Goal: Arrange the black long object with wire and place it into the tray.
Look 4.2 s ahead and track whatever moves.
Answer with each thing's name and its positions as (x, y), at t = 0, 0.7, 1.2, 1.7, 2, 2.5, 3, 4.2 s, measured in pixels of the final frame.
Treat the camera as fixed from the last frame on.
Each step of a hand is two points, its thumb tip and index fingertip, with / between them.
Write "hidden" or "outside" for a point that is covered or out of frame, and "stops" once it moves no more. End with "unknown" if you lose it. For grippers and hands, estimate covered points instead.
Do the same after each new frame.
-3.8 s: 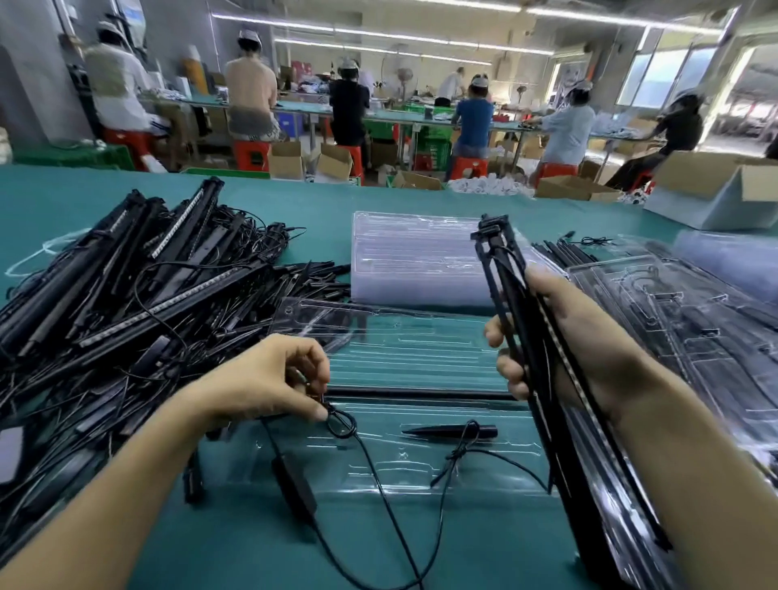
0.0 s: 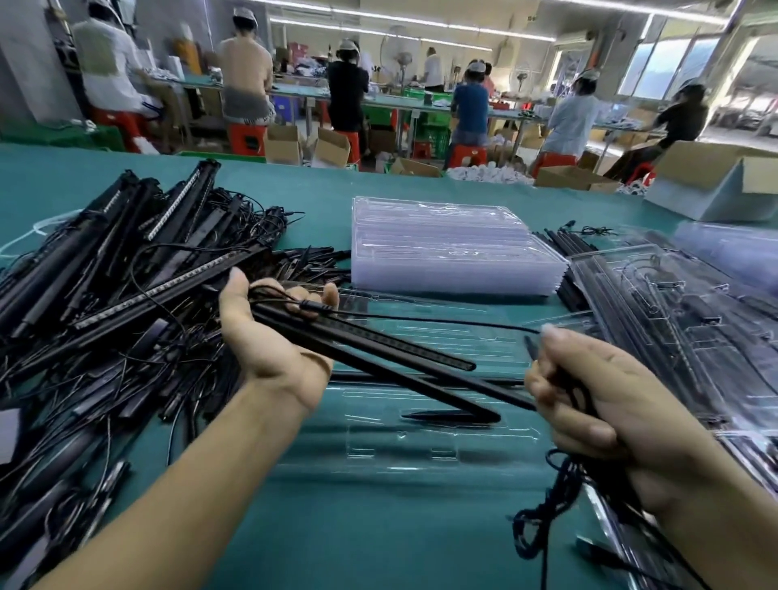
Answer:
black LED light bar with cable: (377, 354) (384, 386) (384, 392) (402, 397) stops
left hand: (240, 274)/(279, 301) (279, 333)/(291, 320) (268, 305)/(274, 309) (384, 413)/(382, 367) (385, 412)/(385, 378) (378, 412)/(375, 380) (379, 416)/(370, 397) (370, 398)/(359, 396)
right hand: (546, 331)/(550, 373) (512, 400)/(476, 390) (518, 403)/(494, 393) (502, 402)/(494, 399) (498, 402)/(497, 390) (542, 412)/(541, 408) (520, 404)/(519, 402) (475, 391)/(472, 386)

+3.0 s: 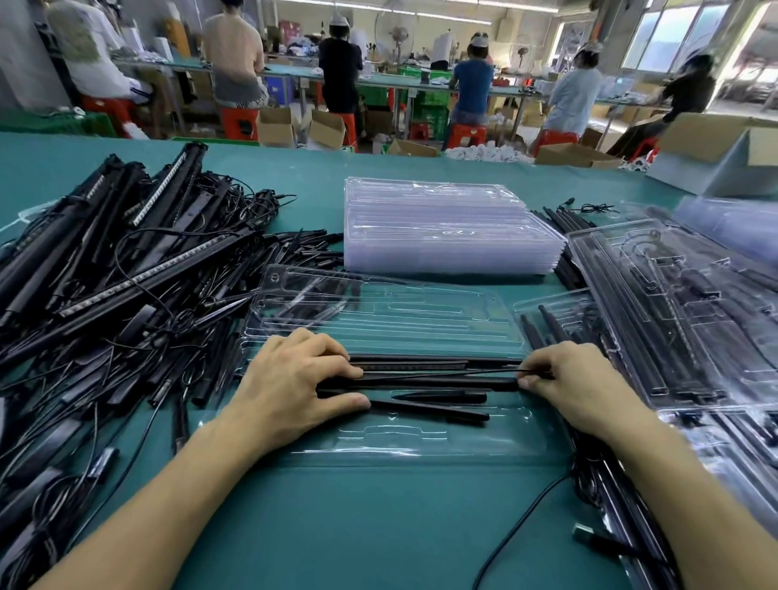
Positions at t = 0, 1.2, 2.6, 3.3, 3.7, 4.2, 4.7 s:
black LED light bar with cable: (395, 382) (392, 382) (405, 381) (393, 393) (395, 378) (381, 380) (378, 381)
left hand: (370, 397)/(362, 379) (361, 380)/(350, 378) (378, 317)/(383, 331) (412, 354)/(398, 294) (254, 266)/(282, 309) (173, 276)/(193, 283) (225, 330)/(257, 264)
right hand: (515, 383)/(514, 381) (468, 371)/(465, 366) (535, 401)/(553, 418) (395, 365)/(379, 375) (389, 469)/(430, 438) (415, 457)/(405, 427) (414, 429)/(395, 402)

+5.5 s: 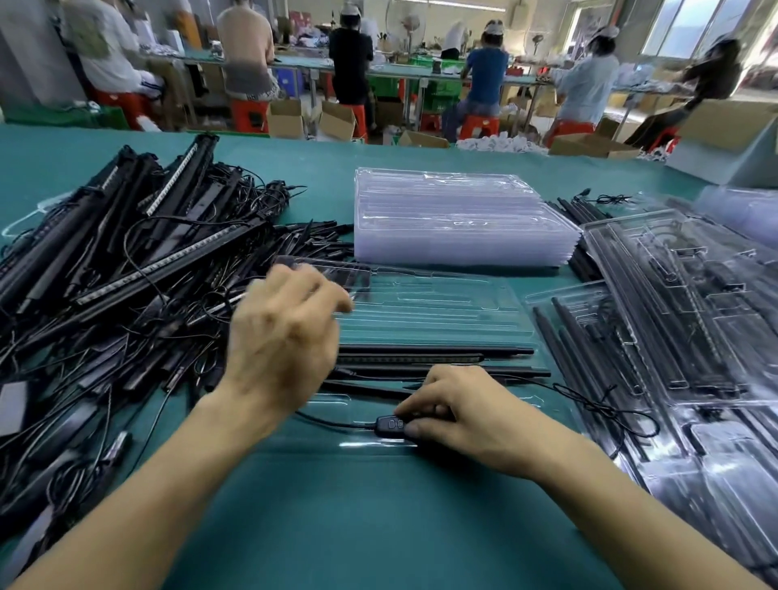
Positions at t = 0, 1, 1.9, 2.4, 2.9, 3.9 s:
black LED light bar with cable: (387, 372) (394, 373) (407, 373) (410, 373) (406, 373) (424, 374)
left hand: (320, 306)/(344, 302) (356, 421)/(356, 418) (376, 363)/(359, 357) (378, 379)/(360, 381) (377, 391)/(358, 386) (411, 383)/(413, 344)
right hand: (399, 422)/(387, 410) (476, 425)/(466, 421) (582, 410)/(554, 361) (513, 393)/(501, 383) (590, 388)/(593, 380) (513, 406)/(489, 391)

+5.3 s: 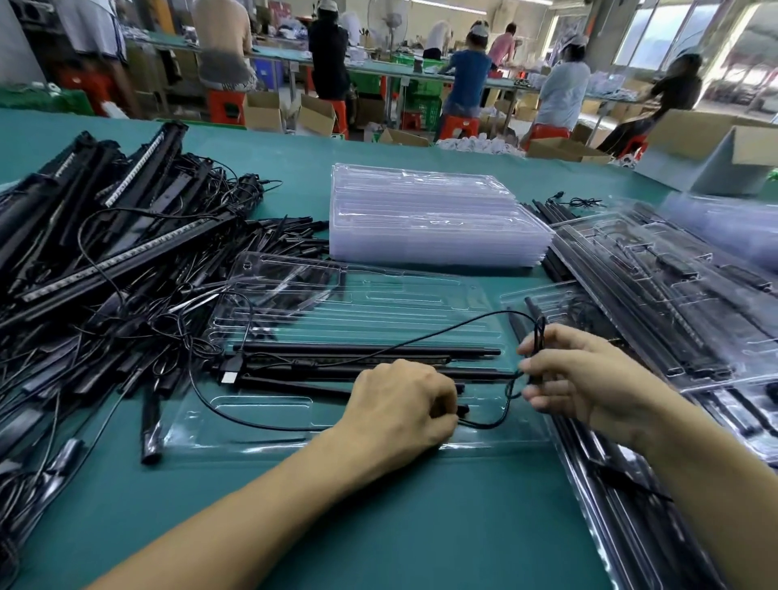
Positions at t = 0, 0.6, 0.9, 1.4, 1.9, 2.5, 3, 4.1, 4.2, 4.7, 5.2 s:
black LED light bar with cable: (359, 369) (348, 371) (353, 372) (345, 373) (347, 372) (343, 371) (343, 372) (340, 372) (340, 372) (343, 375) (407, 383)
left hand: (457, 408)/(452, 402) (496, 416)/(472, 373) (471, 403)/(478, 397) (458, 404)/(466, 394) (457, 388)/(455, 377) (454, 408)/(453, 402) (452, 399)/(451, 397) (460, 419)/(465, 397) (461, 420)/(468, 407) (456, 423)/(461, 414) (406, 362)/(406, 361)
right hand: (517, 372)/(526, 357) (465, 395)/(463, 394) (470, 399)/(472, 392) (478, 400)/(501, 396) (480, 398)/(482, 374) (460, 422)/(452, 396) (470, 412)/(465, 393) (486, 409)/(486, 399) (485, 414)/(483, 409) (472, 428)/(467, 417) (479, 421)/(450, 413)

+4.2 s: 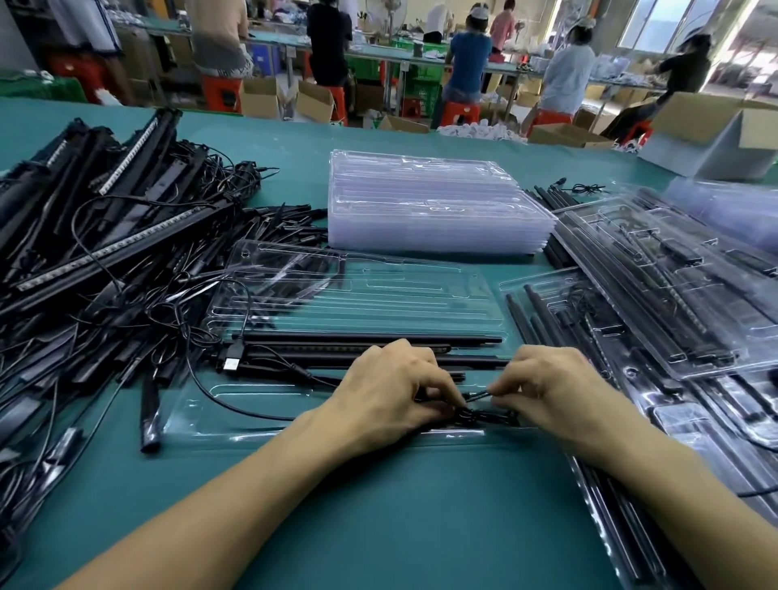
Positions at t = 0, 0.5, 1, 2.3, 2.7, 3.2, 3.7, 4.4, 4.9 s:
black LED light bar with cable: (340, 361) (345, 366) (398, 379) (341, 374) (344, 368) (341, 372) (336, 375) (356, 386) (356, 386)
clear plastic clamshell tray: (362, 344) (362, 344) (362, 344) (362, 344) (362, 344) (362, 344) (362, 344) (360, 337) (373, 383)
left hand: (463, 409)/(471, 395) (458, 411)/(463, 402) (408, 351)/(407, 349) (210, 318)/(202, 316) (127, 311)/(148, 292) (252, 302)/(249, 293) (265, 328)/(225, 301) (237, 216)/(226, 235) (252, 400)/(234, 377)
right hand: (488, 402)/(486, 398) (474, 416)/(470, 406) (482, 409)/(453, 402) (465, 440)/(441, 412) (465, 437)/(439, 409) (462, 435)/(431, 397) (455, 448)/(448, 395) (468, 433)/(448, 384) (492, 483)/(490, 423)

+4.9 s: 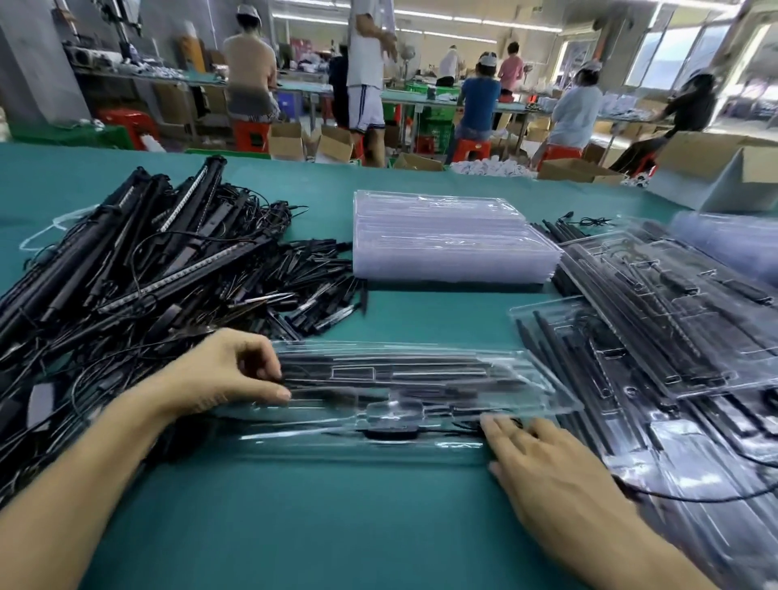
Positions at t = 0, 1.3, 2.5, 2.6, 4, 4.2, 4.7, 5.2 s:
left hand: (293, 406)/(276, 387) (373, 414)/(388, 415) (410, 448)/(390, 422) (409, 449)/(389, 422) (396, 442)/(378, 424) (405, 453)/(377, 415) (393, 470)/(370, 430) (403, 454)/(375, 428)
right hand: (504, 489)/(501, 435) (531, 422)/(520, 418) (537, 418)/(522, 423) (545, 419)/(520, 422) (394, 425)/(383, 425) (410, 414)/(390, 421) (406, 413)/(386, 417) (397, 436)/(381, 422)

